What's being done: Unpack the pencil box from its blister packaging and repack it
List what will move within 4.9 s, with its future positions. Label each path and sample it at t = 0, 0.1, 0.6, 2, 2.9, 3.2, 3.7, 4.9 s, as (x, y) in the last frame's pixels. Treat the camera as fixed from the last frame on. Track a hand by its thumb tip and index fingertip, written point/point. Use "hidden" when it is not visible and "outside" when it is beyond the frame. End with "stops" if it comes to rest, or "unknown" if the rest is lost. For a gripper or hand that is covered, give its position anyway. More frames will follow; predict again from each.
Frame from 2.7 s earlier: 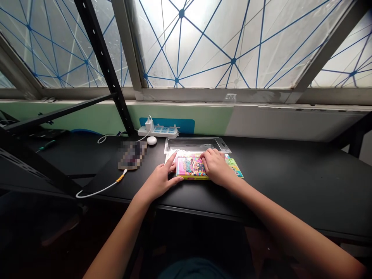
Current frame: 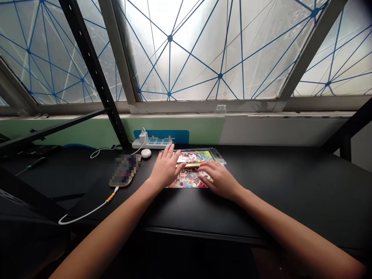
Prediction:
colorful cartoon pencil box: (191, 158) (190, 157) (184, 155) (184, 161) (188, 164) (188, 164) (189, 164) hidden
printed cardboard backing card: (192, 179) (197, 175) (190, 166) (229, 168) (242, 171) (244, 171) (244, 170) (205, 170)
clear plastic blister tray: (201, 154) (195, 155) (186, 155) (182, 161) (186, 164) (186, 164) (187, 164) hidden
left hand: (186, 163)/(181, 151) (192, 160)/(186, 148) (187, 157)/(182, 149) (184, 159)/(184, 158) (187, 161)/(187, 160) (187, 161)/(188, 160) (189, 161)/(189, 159) (173, 144)/(182, 143)
right hand: (199, 176)/(197, 172) (193, 189)/(189, 178) (195, 192)/(190, 185) (226, 157)/(234, 162) (226, 160)/(230, 166) (228, 160)/(232, 165) (228, 158)/(233, 164) (187, 166)/(190, 160)

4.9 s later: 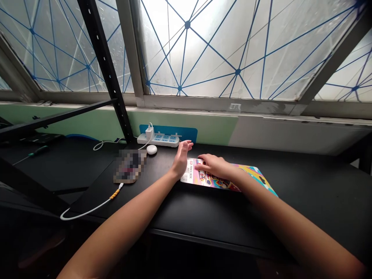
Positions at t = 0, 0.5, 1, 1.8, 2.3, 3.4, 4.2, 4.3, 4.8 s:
colorful cartoon pencil box: hidden hidden hidden (206, 171) (208, 171) (212, 167) (209, 167) (208, 167) (213, 159)
printed cardboard backing card: (226, 177) (219, 177) (220, 171) (206, 184) (210, 184) (219, 174) (216, 175) (216, 176) (216, 150)
clear plastic blister tray: hidden hidden hidden (206, 171) (209, 171) (214, 168) (211, 168) (210, 168) (214, 160)
left hand: (184, 143)/(192, 142) (204, 163)/(201, 157) (210, 163)/(199, 160) (203, 182)/(202, 162) (189, 178)/(189, 153) (193, 168)/(198, 156) (184, 155)/(182, 146) (183, 155)/(179, 146) (186, 158)/(189, 145)
right hand: (196, 167)/(199, 161) (211, 165)/(212, 160) (234, 165)/(242, 165) (219, 188)/(218, 173) (232, 184)/(229, 162) (236, 167)/(239, 153) (235, 168)/(238, 154) (235, 168)/(239, 153) (241, 167)/(247, 153)

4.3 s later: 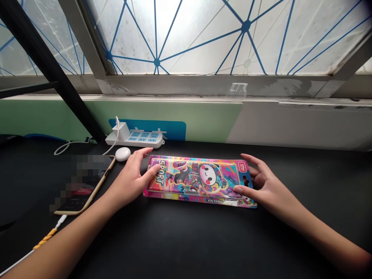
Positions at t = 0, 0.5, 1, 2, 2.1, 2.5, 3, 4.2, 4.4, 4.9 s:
colorful cartoon pencil box: (196, 178) (202, 169) hidden hidden hidden hidden (173, 173) (190, 172) stops
printed cardboard backing card: (205, 197) (204, 159) (198, 180) (228, 191) (227, 192) (228, 189) (261, 187) (204, 233) (196, 224) (194, 222)
clear plastic blister tray: (199, 180) (203, 170) hidden hidden hidden (162, 189) (172, 174) (196, 174) stops
left hand: (158, 166)/(154, 150) (158, 174)/(159, 154) (162, 194)/(164, 191) (171, 181)/(169, 165) (172, 181)/(170, 165) (167, 174)/(163, 166) (143, 161)/(139, 157) (151, 169)/(152, 152) (147, 160)/(149, 146) (142, 154)/(145, 150)
right hand: (235, 184)/(241, 156) (243, 183)/(254, 160) (241, 196)/(231, 184) (207, 220)/(194, 191) (199, 219)/(186, 191) (192, 208)/(177, 187) (235, 194)/(216, 181) outside/(143, 228) (152, 250)/(143, 217) (154, 247)/(147, 217)

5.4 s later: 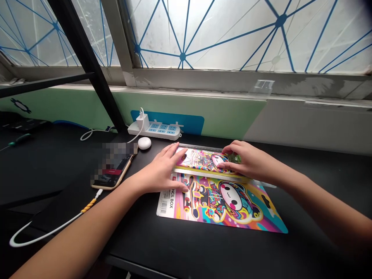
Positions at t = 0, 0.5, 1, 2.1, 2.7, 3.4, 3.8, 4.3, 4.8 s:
colorful cartoon pencil box: (208, 162) (208, 162) (208, 160) (228, 224) (234, 228) (227, 208) (221, 204) (216, 203) (221, 220)
left hand: (188, 188)/(186, 149) (186, 191)/(189, 149) (183, 162)/(186, 145) (172, 223)/(173, 178) (178, 230)/(174, 186) (178, 220)/(172, 217) (173, 216)/(172, 194) (170, 212)/(172, 175) (165, 207)/(179, 195)
right hand: (219, 165)/(222, 157) (217, 165)/(221, 156) (229, 169)/(234, 166) (274, 249)/(264, 210) (305, 258)/(276, 209) (273, 215)/(266, 213) (256, 203)/(255, 190) (213, 186)/(213, 184) (242, 265)/(242, 261)

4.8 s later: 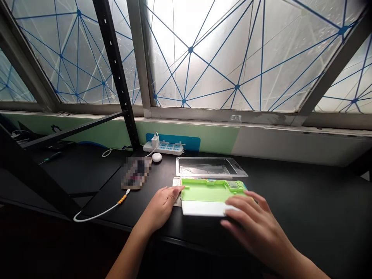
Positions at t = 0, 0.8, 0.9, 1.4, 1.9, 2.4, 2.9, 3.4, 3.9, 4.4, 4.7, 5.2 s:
colorful cartoon pencil box: (213, 194) (217, 198) (214, 196) (212, 195) (215, 172) (204, 168) (206, 166) (199, 165) (204, 172) (205, 172) (203, 172) (208, 176)
printed cardboard backing card: (177, 187) (177, 187) (177, 187) (177, 187) (177, 187) (177, 187) (212, 197) (214, 211) (264, 189) (274, 192) (278, 193) (275, 197)
clear plastic blister tray: (210, 167) (210, 167) (210, 167) (210, 167) (210, 167) (210, 167) (210, 168) (201, 166) (200, 171) (203, 172) (203, 173) (205, 175)
left hand: (180, 190)/(187, 187) (180, 197)/(184, 184) (177, 194)/(180, 180) (177, 201)/(180, 185) (185, 179)/(184, 168) (184, 168)/(182, 167) (212, 164)/(206, 155) (204, 165)/(203, 158) (207, 168)/(206, 166) (211, 170)/(210, 169) (211, 171)/(211, 168) (217, 175)/(217, 171)
right hand: (227, 221)/(226, 216) (258, 212)/(247, 206) (255, 208)/(246, 210) (244, 214)/(244, 199) (247, 186)/(247, 182) (231, 179)/(229, 170) (210, 212)/(204, 185) (210, 196)/(216, 192) (251, 173)/(259, 182) (244, 173)/(246, 178) (248, 175)/(251, 178) (243, 174)/(247, 178)

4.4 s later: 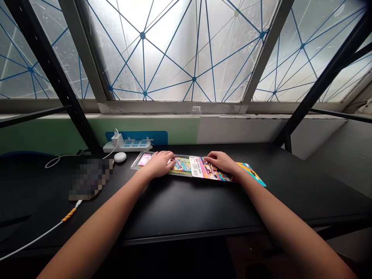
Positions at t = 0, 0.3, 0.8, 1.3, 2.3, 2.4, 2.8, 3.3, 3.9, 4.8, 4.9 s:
colorful cartoon pencil box: (171, 164) (169, 164) (173, 167) (175, 169) hidden hidden hidden (181, 161) (177, 167) hidden hidden
printed cardboard backing card: (224, 170) (227, 170) (226, 174) (226, 173) (182, 172) (186, 174) (178, 167) (177, 169) (170, 182) (175, 157) (174, 157)
clear plastic blister tray: (169, 164) (168, 165) (170, 167) (173, 170) hidden hidden hidden (181, 161) (177, 167) hidden hidden
left hand: (175, 161)/(176, 159) (175, 162)/(176, 159) (180, 164)/(182, 161) (161, 143)/(162, 149) (171, 156)/(166, 161) (172, 157)/(166, 160) (174, 150)/(163, 156) (173, 159)/(163, 159) (177, 178)/(175, 160) (168, 180)/(165, 170) (170, 183)/(169, 167)
right hand: (204, 159)/(207, 162) (208, 159)/(211, 162) (204, 159)/(208, 163) (204, 161)/(207, 163) (185, 162)/(188, 161) (192, 162)/(197, 163) (196, 156)/(201, 156) (196, 165)/(198, 167) (187, 170)/(190, 166) (193, 174)/(185, 169) (191, 177)/(185, 170)

